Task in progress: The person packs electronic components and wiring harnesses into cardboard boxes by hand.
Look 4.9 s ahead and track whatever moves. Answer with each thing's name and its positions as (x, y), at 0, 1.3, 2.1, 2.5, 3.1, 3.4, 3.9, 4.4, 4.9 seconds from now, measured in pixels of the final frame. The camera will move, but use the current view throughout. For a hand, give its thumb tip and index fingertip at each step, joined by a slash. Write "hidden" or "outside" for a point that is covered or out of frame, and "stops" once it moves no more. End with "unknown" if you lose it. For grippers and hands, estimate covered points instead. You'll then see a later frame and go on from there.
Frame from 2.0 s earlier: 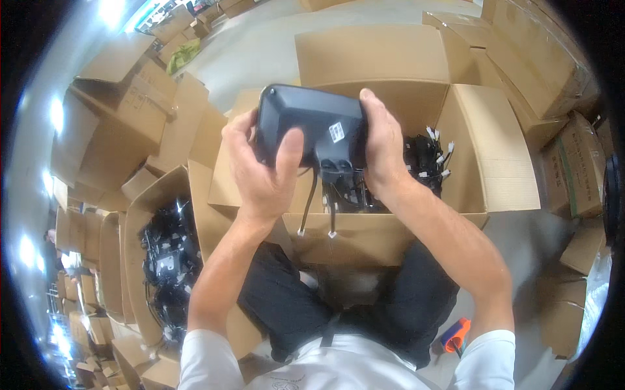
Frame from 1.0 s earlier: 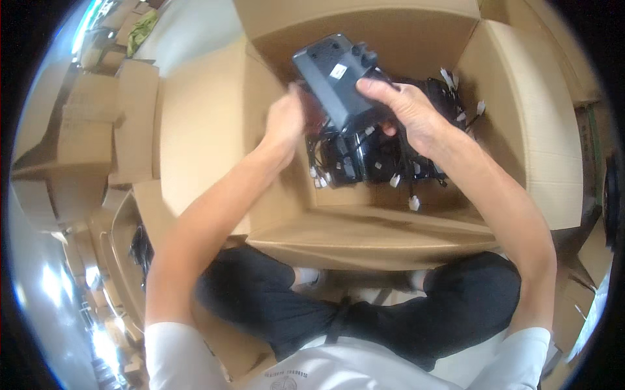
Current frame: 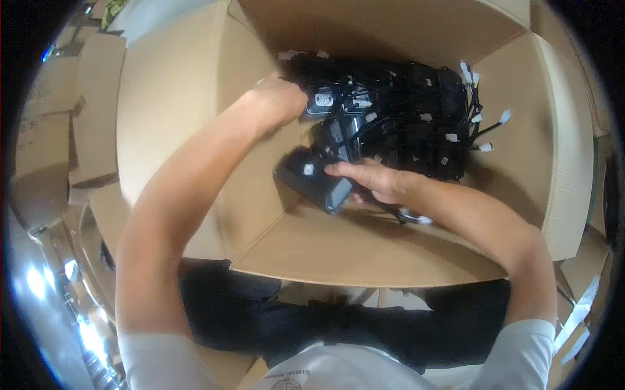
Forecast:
pair of black display units with cables: (312, 178) (317, 173) (320, 171) (320, 161) (324, 166) (321, 166) (329, 160) stops
left hand: (288, 112)/(283, 110) (313, 144)/(306, 142) (346, 143)/(334, 140) (339, 125)/(323, 136) (315, 162)/(307, 149) (323, 158)/(316, 149) (325, 141)/(312, 145) (329, 121)/(312, 120) (314, 92)/(305, 93)
right hand: (333, 170)/(343, 188) (316, 165)/(317, 174) (312, 172)/(326, 178) (306, 176)/(323, 181) (331, 173)/(339, 173) (338, 175)/(337, 173) (326, 196)/(327, 195) (353, 167)/(343, 152) (350, 114)/(350, 107)

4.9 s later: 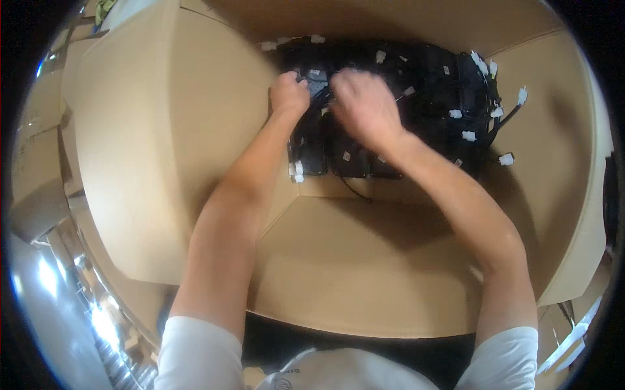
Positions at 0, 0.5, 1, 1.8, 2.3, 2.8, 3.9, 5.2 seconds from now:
black display unit with cables: hidden hidden hidden hidden hidden (109, 366) (80, 351) hidden
black display unit with cables: hidden hidden hidden hidden hidden hidden (74, 366) (104, 329)
left hand: (308, 81)/(298, 82) (355, 73)/(346, 63) (332, 60)/(327, 48) (147, 312)/(143, 306) (151, 274)/(131, 278) (122, 378)/(103, 357) unknown
right hand: (343, 106)/(343, 98) (368, 98)/(367, 93) (372, 89)/(368, 81) (434, 192)/(442, 165) (426, 230)/(437, 198) (164, 380)/(134, 317) (86, 384)/(64, 335) unknown

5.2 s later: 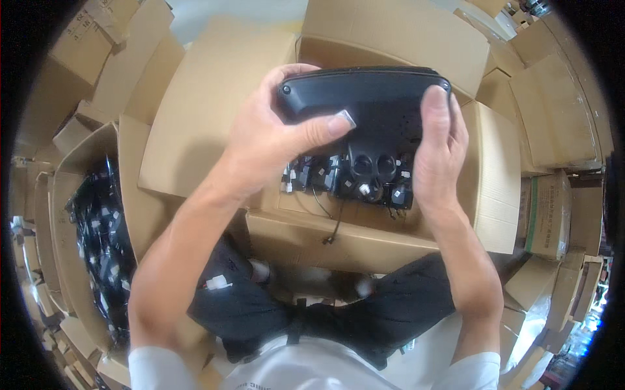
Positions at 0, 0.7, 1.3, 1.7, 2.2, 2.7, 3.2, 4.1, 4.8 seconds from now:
black display unit with cables: (363, 71) (365, 145) hidden hidden hidden hidden hidden hidden hidden
black display unit with cables: (365, 111) (361, 160) hidden hidden hidden hidden hidden hidden hidden
left hand: (340, 112)/(314, 74) (321, 125)/(324, 65) (315, 125)/(323, 94) (316, 133)/(321, 105) (317, 139)/(318, 119) (306, 138)/(307, 120) (298, 138)/(296, 126) (310, 143)/(309, 132) (179, 228)/(168, 195)
right hand: (440, 87)/(410, 93) (369, 169)/(378, 145) (310, 208)/(310, 189) (330, 197)/(334, 179) (336, 177)/(333, 186) (313, 193)/(317, 201) (316, 203)/(318, 204) (301, 204)/(307, 186) (354, 208)/(354, 191)

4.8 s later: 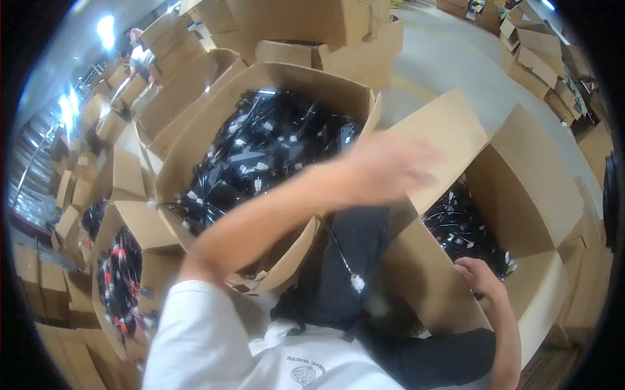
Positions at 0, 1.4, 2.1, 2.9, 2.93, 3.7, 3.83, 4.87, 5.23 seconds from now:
black display unit with cables: hidden (445, 240) (493, 235) (519, 211) (517, 212) (484, 255) hidden hidden hidden
black display unit with cables: hidden (269, 166) (478, 225) (505, 224) (506, 225) (474, 263) (448, 280) hidden hidden
left hand: (429, 186)/(431, 167) (266, 165)/(265, 147) (458, 239)/(490, 222) (505, 226)/(502, 193) (503, 230)/(503, 195) (488, 210)/(513, 196) (487, 210)/(511, 196) (491, 219)/(498, 207) (483, 221)/(489, 209)
right hand: (458, 268)/(461, 259) (473, 224)/(467, 219) (514, 224)/(489, 225) (547, 228)/(527, 224) (548, 226)/(528, 221) (487, 251)/(485, 257) (455, 268)/(454, 274) (435, 283)/(439, 275) (467, 266)/(475, 263)

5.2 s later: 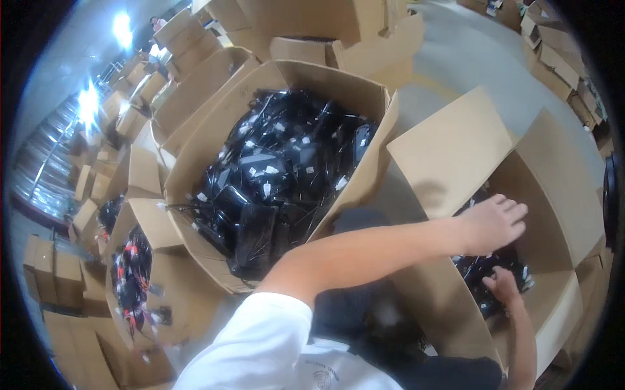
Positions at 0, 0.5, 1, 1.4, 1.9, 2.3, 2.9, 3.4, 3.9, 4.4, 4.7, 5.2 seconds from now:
black display unit with cables: (256, 237) (256, 237) (280, 229) (257, 222) (223, 173) (429, 65) (575, 252) (565, 227) (548, 245) (539, 266) (543, 266) (557, 273)
black display unit with cables: hidden hidden hidden hidden (234, 183) (388, 134) (559, 185) (556, 217) (535, 259) (527, 268) (531, 269) (546, 266)
left hand: (505, 242)/(514, 229) (241, 210)/(240, 183) (275, 230)/(271, 210) (252, 226)/(250, 201) (217, 157)/(217, 146) (344, 18)/(368, 40) (559, 187)/(554, 163) (559, 235)/(550, 195) (538, 233)/(531, 232) (542, 230)/(529, 229) (541, 243)/(530, 229) (531, 265)/(549, 263)
right hand: (485, 282)/(494, 279) (483, 305)/(487, 298) (478, 302)/(486, 294) (481, 320)/(488, 313) (491, 316)/(496, 310) (502, 254)/(504, 214) (571, 266)/(575, 257) (528, 262)/(556, 236) (564, 252)/(563, 250) (558, 252)/(545, 249) (564, 254)/(552, 250) (572, 248)/(560, 245)

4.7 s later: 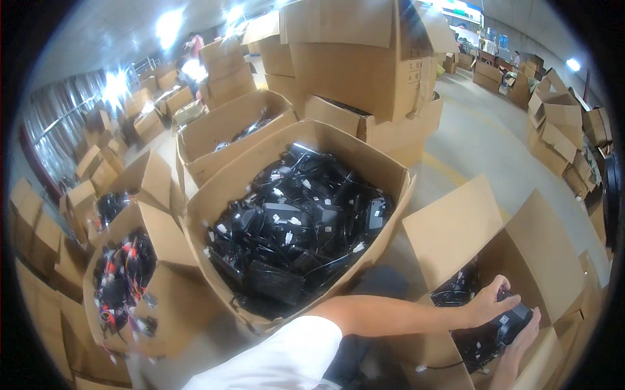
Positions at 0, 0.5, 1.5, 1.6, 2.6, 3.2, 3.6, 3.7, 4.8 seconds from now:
black display unit with cables: (509, 324) (522, 316) (448, 386) (445, 382) (436, 377) hidden hidden hidden hidden
left hand: (517, 300)/(509, 291) (508, 315)/(523, 311) (480, 302)/(510, 279) (477, 302)/(506, 280) (467, 307)/(494, 291) (469, 314)/(495, 298) (468, 314)/(479, 302) (475, 317)/(481, 306) (288, 244)/(284, 223)
right hand: (540, 309)/(529, 308) (546, 302)/(535, 301) (456, 379)/(449, 382) (454, 379)/(450, 380) outside/(453, 388) (432, 381)/(442, 370) (431, 360)/(436, 360) (446, 355)/(450, 359) (475, 365)/(475, 365)

